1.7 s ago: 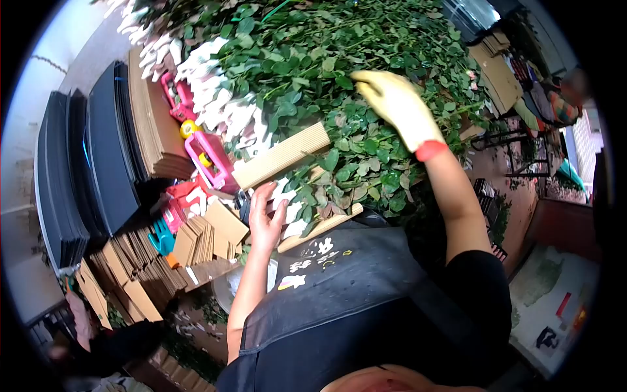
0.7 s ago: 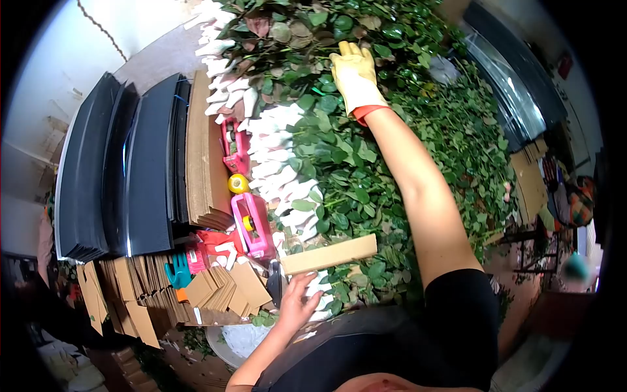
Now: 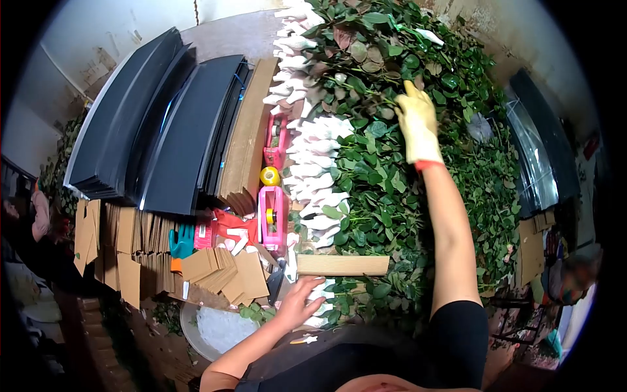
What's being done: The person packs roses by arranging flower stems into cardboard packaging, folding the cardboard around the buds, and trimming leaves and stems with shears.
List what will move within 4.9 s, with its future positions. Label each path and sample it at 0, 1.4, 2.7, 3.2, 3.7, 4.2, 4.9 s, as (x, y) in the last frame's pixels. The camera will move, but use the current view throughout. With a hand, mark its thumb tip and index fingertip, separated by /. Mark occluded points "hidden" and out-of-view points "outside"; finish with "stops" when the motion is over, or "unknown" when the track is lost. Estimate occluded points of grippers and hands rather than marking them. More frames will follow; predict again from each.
white foam bud net: hidden (318, 279) (295, 296) hidden hidden hidden hidden
white foam bud net: hidden (312, 311) (312, 311) (312, 311) (312, 311) (306, 312) (295, 306)
left hand: (324, 300)/(323, 281) (316, 285)/(309, 287) (296, 295)/(289, 297) (298, 293)/(295, 301) (302, 311)/(291, 312) (296, 305)/(295, 312) (286, 302)/(283, 299)
right hand: (399, 109)/(399, 102) (339, 284)/(348, 280) (336, 297)/(348, 283) (335, 292)/(347, 287) (337, 312)/(346, 307) stops

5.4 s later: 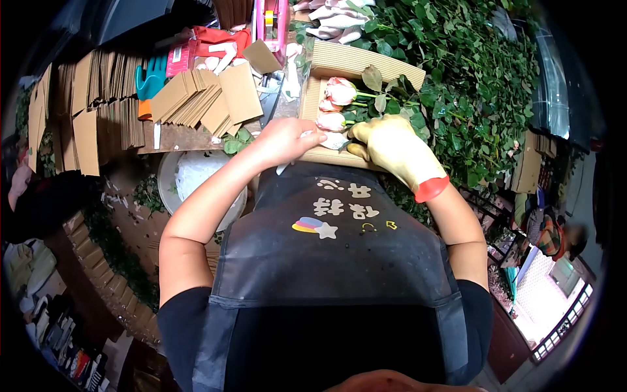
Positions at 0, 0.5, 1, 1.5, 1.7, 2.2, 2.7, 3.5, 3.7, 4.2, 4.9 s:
pink rose: (328, 106) (328, 106) (328, 106) (328, 106) (328, 106) (331, 102) (335, 98) (361, 95) (357, 95) (358, 103) (353, 103)
white foam bud net: (331, 141) (239, 155) hidden hidden hidden hidden hidden hidden hidden hidden hidden
left hand: (324, 139)/(307, 141) (232, 155)/(228, 159) (330, 145)/(316, 89) (337, 132)/(323, 93) (336, 131)/(323, 95) (337, 117)/(327, 104) (337, 116)/(327, 102) (333, 110)/(317, 97) (335, 106)/(334, 100) (345, 111)/(349, 101) (330, 92)/(326, 84)
right hand: (355, 147)/(360, 139) (365, 145)/(359, 141) (354, 145)/(358, 142) (350, 127)/(355, 125) (348, 116)/(353, 105) (353, 115)/(355, 98) (348, 107)/(348, 107) (355, 108)/(350, 101) (352, 109)/(348, 102) stops

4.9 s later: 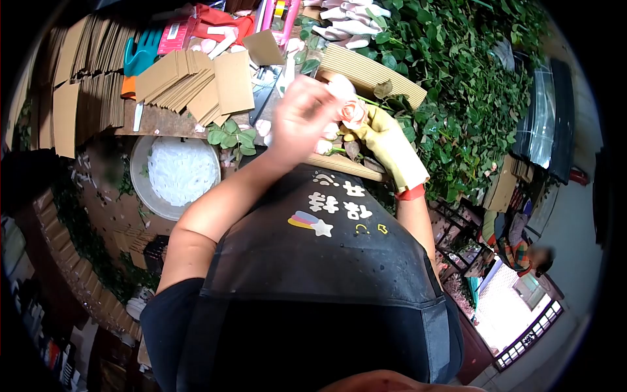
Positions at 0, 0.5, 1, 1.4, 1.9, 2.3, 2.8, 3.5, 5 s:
corrugated cardboard rose wrap: (361, 113) (361, 113) (361, 113) (361, 113) (361, 113) (361, 113) (361, 113) (361, 113) (357, 131)
flat cardboard divider: (264, 49) (264, 49) (264, 49) (264, 49) (264, 49) (264, 49) (264, 49) (275, 72) (343, 123)
pink rose: (352, 112) (342, 110) (339, 111) (331, 99) (333, 100) (329, 99) (332, 102) (332, 102) hidden
left hand: (338, 101)/(336, 91) (329, 123)/(322, 105) (324, 123)/(318, 106) (328, 121)/(314, 93) (337, 108)/(320, 90) (336, 111)/(327, 98) (321, 104)/(314, 87) (256, 70)/(265, 31) (332, 146)/(347, 95)
right hand: (351, 121)/(345, 108) (348, 122)/(347, 105) (355, 124)/(363, 104) (351, 109)/(355, 103) (364, 116)/(367, 110) (347, 97)/(355, 100) (376, 111)/(374, 94) (365, 122)/(367, 104) (369, 200)/(370, 212)

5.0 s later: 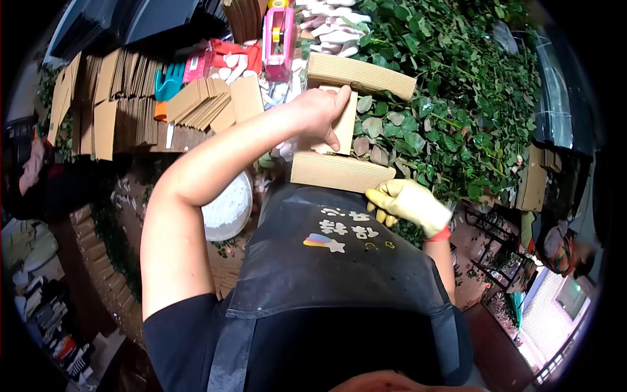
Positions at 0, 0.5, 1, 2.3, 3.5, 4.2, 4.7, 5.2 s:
corrugated cardboard rose wrap: (351, 125) (356, 121) (354, 121) (343, 116) (333, 120) (329, 117) (327, 114) (352, 121)
flat cardboard divider: (339, 122) (345, 108) (332, 91) hidden hidden hidden hidden hidden
black stapler: hidden hidden hidden (279, 98) (282, 155) (284, 102) (340, 112) (396, 127)
left hand: (334, 146)/(341, 97) (335, 113)/(340, 91) (327, 144)/(342, 129) (280, 121)/(264, 92) (264, 146)/(263, 141) (266, 89)/(266, 82) (265, 84)/(269, 74) (353, 149)/(364, 91)
right hand: (373, 192)/(378, 207) (359, 135)/(365, 120) (359, 102)/(365, 98) (352, 132)/(344, 107) (353, 129)/(341, 104) (353, 129)/(340, 104) (343, 130)/(335, 104) (381, 144)/(398, 121)

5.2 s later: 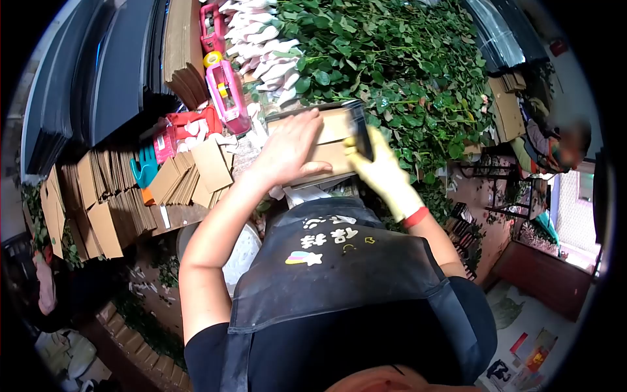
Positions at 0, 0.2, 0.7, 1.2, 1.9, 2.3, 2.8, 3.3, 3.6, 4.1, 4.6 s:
black stapler: (360, 129) (403, 112) (380, 152) (381, 150) (263, 153) hidden hidden hidden hidden hidden hidden
left hand: (330, 168)/(318, 113) (335, 162)/(328, 111) (331, 163)/(332, 128) (336, 168)/(336, 133) (266, 164)/(252, 144) (224, 96)/(220, 107) (233, 124)/(227, 132) (301, 140)/(291, 154) (300, 158)/(283, 167) (293, 163)/(259, 123) (230, 105)/(228, 114)
right hand: (352, 151)/(358, 124) (382, 131)/(389, 119) (385, 175)/(391, 154) (387, 168)/(393, 149) (378, 134)/(390, 110) (358, 150)/(355, 129) (367, 155)/(364, 140) (359, 149)/(353, 134) (352, 153)/(347, 138) (344, 156)/(338, 141) (319, 163)/(317, 162)

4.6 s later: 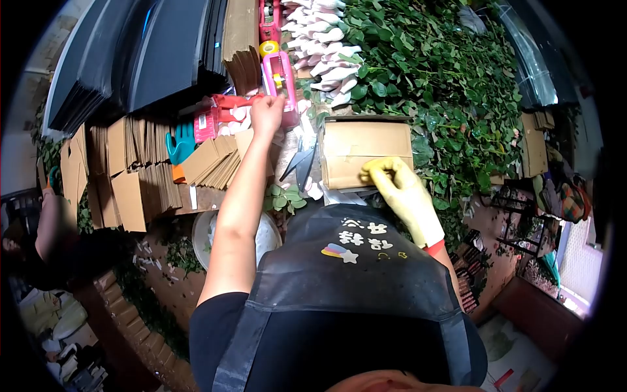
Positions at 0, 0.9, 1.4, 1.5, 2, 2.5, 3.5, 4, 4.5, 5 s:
corrugated cardboard rose wrap: (366, 154) (366, 154) (366, 154) (362, 151) (366, 154) (370, 154) (370, 154) (370, 154) (399, 153) (490, 259)
left hand: (284, 97)/(279, 106) (288, 117)/(290, 124) (400, 120)/(405, 111) (420, 122)/(425, 114) (419, 121)/(435, 106) (275, 95)/(266, 98) (358, 147)/(342, 147) (318, 187)/(313, 190) (311, 155)/(316, 155) (465, 259)/(516, 215)
right hand: (374, 171)/(371, 170) (309, 170)/(310, 180) (445, 192)/(424, 198) (455, 178)/(434, 178) (391, 176)/(382, 184) (405, 208)/(402, 209) (399, 207)/(400, 205) (397, 208)/(389, 197) (351, 196)/(376, 186) (506, 280)/(512, 248)

